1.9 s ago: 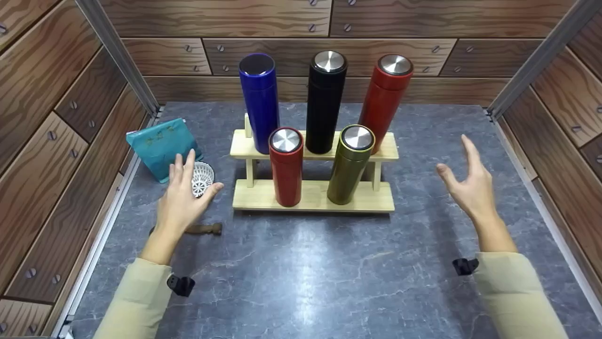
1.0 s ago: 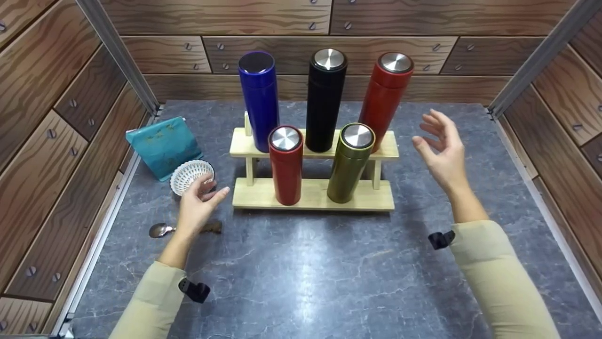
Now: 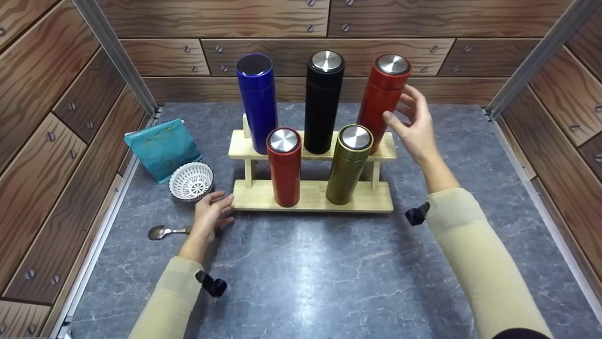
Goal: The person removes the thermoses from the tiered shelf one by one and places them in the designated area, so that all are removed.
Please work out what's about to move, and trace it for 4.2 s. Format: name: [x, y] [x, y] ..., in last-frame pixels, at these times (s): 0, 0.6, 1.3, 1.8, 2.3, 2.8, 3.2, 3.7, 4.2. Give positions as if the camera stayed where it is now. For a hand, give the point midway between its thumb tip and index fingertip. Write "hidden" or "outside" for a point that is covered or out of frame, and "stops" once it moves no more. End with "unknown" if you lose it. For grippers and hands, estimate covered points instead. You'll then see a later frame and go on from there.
red thermos with silver lid: [382, 101] [381, 101] [382, 103] [400, 104] [426, 102] [441, 108] [443, 119] [433, 129] [423, 139]
right hand: [398, 107] [388, 106] [386, 109] [405, 107] [432, 106] [449, 111] [451, 120] [442, 130] [433, 139]

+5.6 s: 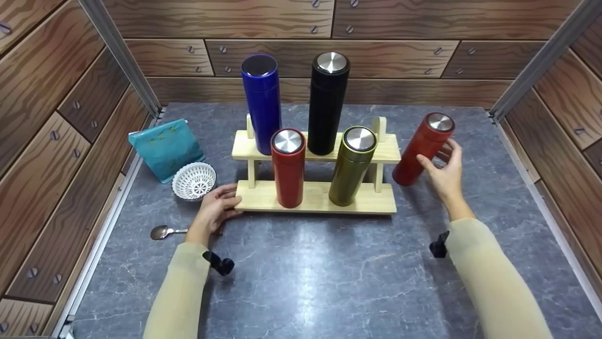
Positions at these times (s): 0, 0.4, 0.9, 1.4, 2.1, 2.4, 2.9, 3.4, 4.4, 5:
right hand: [436, 153] [448, 153] [461, 153] [468, 141] [432, 116] [409, 110] [388, 100] [365, 89] [338, 85] [343, 84]

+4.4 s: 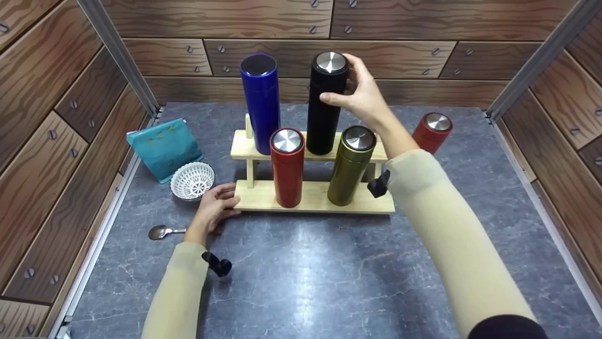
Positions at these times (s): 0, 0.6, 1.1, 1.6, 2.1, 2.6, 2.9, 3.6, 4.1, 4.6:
black thermos with silver lid: [325, 103] [331, 102] [349, 101] [373, 98] [388, 101] [409, 107] [419, 110] [435, 122] [452, 137] [465, 146]
right hand: [337, 84] [342, 84] [360, 82] [386, 80] [405, 84] [427, 90] [439, 93] [459, 105] [475, 121] [487, 132]

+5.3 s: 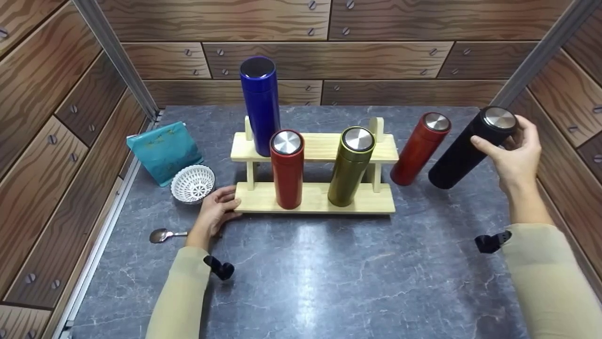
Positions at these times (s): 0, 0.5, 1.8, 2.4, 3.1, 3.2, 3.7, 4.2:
black thermos with silver lid: [470, 148] [466, 148] [451, 155] [457, 159] stops
right hand: [493, 135] [483, 136] [472, 141] [480, 151] [487, 158] [487, 159] [486, 156] [481, 149]

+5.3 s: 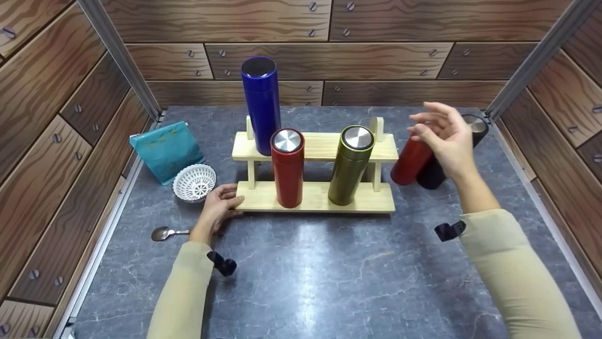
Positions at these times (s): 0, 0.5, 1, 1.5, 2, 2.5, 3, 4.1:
right hand: [426, 123] [403, 116] [379, 107] [352, 98] [319, 95] [293, 85] [281, 82] [268, 86]

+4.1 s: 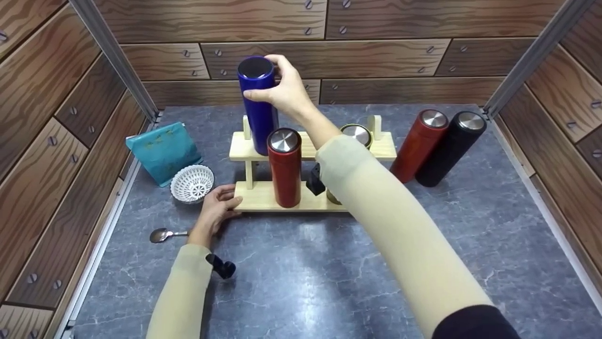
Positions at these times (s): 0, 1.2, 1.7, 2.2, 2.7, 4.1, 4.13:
blue thermos with dark top: [261, 105] [283, 100] [294, 101] [309, 100] [331, 97] [394, 113] [395, 114]
right hand: [264, 85] [287, 80] [300, 80] [318, 78] [342, 76] [410, 90] [411, 91]

